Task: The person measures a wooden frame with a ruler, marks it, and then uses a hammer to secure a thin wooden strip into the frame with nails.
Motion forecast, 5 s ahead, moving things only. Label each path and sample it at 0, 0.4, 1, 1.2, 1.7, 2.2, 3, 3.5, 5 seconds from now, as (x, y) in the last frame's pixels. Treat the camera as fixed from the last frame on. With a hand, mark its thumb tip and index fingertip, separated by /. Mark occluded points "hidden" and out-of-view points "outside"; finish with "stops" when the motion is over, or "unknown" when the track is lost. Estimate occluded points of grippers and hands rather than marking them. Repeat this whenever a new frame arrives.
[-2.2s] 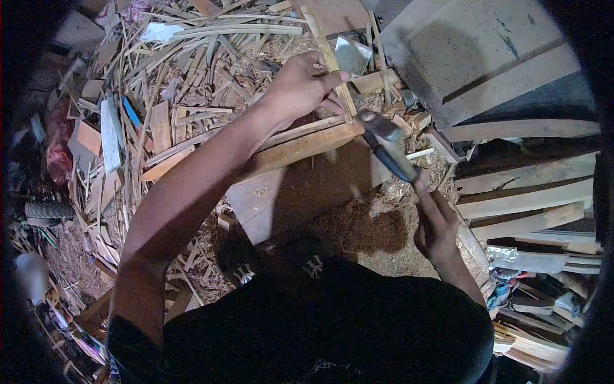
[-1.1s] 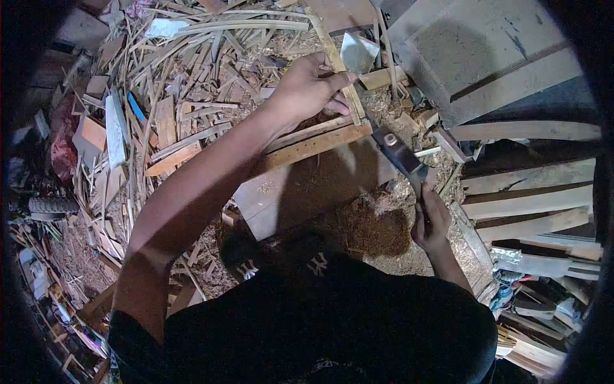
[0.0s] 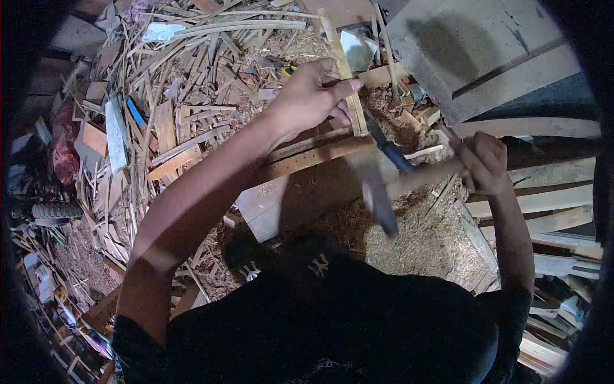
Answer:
wooden-handled hammer: (413, 180) (411, 175) (407, 214) (412, 187) (411, 202) (432, 138) (396, 173) (379, 169) (342, 84)
thin wooden strip: (344, 72) (344, 71) (343, 71) (343, 71) (343, 68) (342, 69) (330, 75) (298, 77) (229, 82)
rectangular orange-brown wooden panel: (305, 158) (305, 158) (305, 158) (305, 158) (305, 158) (305, 158) (305, 158) (284, 159) (258, 108)
left hand: (360, 81)/(355, 77) (361, 80)/(356, 76) (360, 80)/(357, 79) (360, 81)/(356, 78) (360, 75)/(357, 74) (357, 77)/(354, 76) (329, 54)/(330, 56) (270, 42)/(271, 45) (203, 82)/(212, 82)
right hand: (456, 154)/(447, 134) (461, 159)/(453, 130) (455, 163)/(449, 143) (455, 166)/(448, 147) (453, 166)/(451, 149) (452, 152)/(454, 126) (393, 203)/(385, 201) (376, 202)/(367, 206) (340, 92)/(333, 97)

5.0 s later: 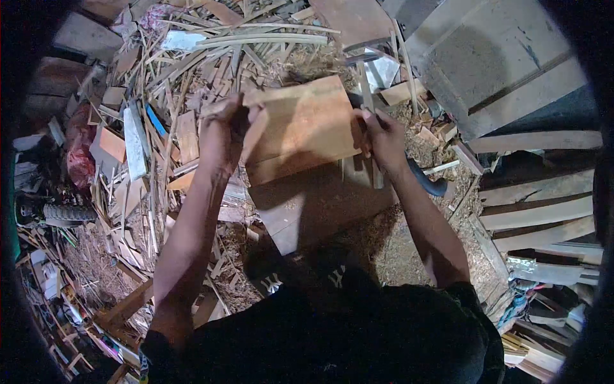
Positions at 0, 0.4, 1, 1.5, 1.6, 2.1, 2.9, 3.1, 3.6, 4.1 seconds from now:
wooden-handled hammer: (368, 104) (406, 172) (391, 172) (394, 180) (393, 179) (391, 177) (401, 173) (373, 176) (402, 164) (391, 167)
thin wooden strip: (259, 98) (316, 179) (316, 145) (305, 152) (310, 152) (321, 185) (322, 161) stops
rectangular orange-brown wooden panel: (299, 130) (299, 112) stops
left hand: (233, 97)/(242, 96) (288, 184)/(290, 170) (293, 149)/(299, 145) (285, 166)/(293, 172) (283, 166)/(295, 175) (304, 194)/(303, 179) (308, 183)/(314, 165) (308, 183)/(318, 163) stops
right hand: (366, 112)/(360, 116) (407, 189)/(396, 196) (393, 193)/(383, 189) (396, 199)/(387, 201) (395, 198)/(387, 200) (394, 198)/(386, 201) (402, 190)/(401, 175) (386, 192)/(384, 176) (402, 183)/(400, 170) (399, 184)/(399, 169)

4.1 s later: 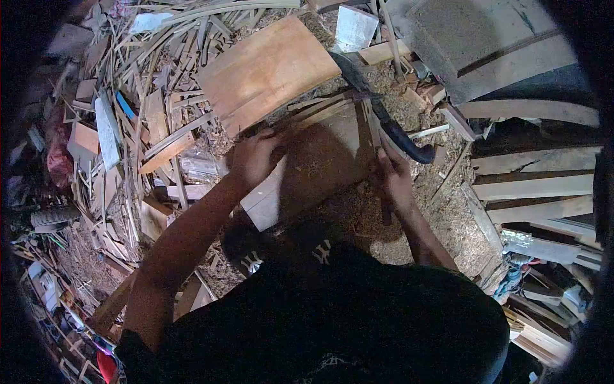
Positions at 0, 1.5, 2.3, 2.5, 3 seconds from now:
wooden-handled hammer: (373, 129) (369, 104) (357, 95) stops
thin wooden strip: (299, 123) (304, 130) (307, 130) (309, 136) (323, 137)
left hand: (284, 147)/(293, 129) (271, 148)/(286, 121) (281, 143)/(290, 126) (284, 148)/(291, 138) (292, 157)/(304, 144)
right hand: (383, 147)/(382, 131) (375, 134)/(381, 113) (367, 124)/(364, 111) (367, 129)/(364, 118) (374, 125)/(379, 120)

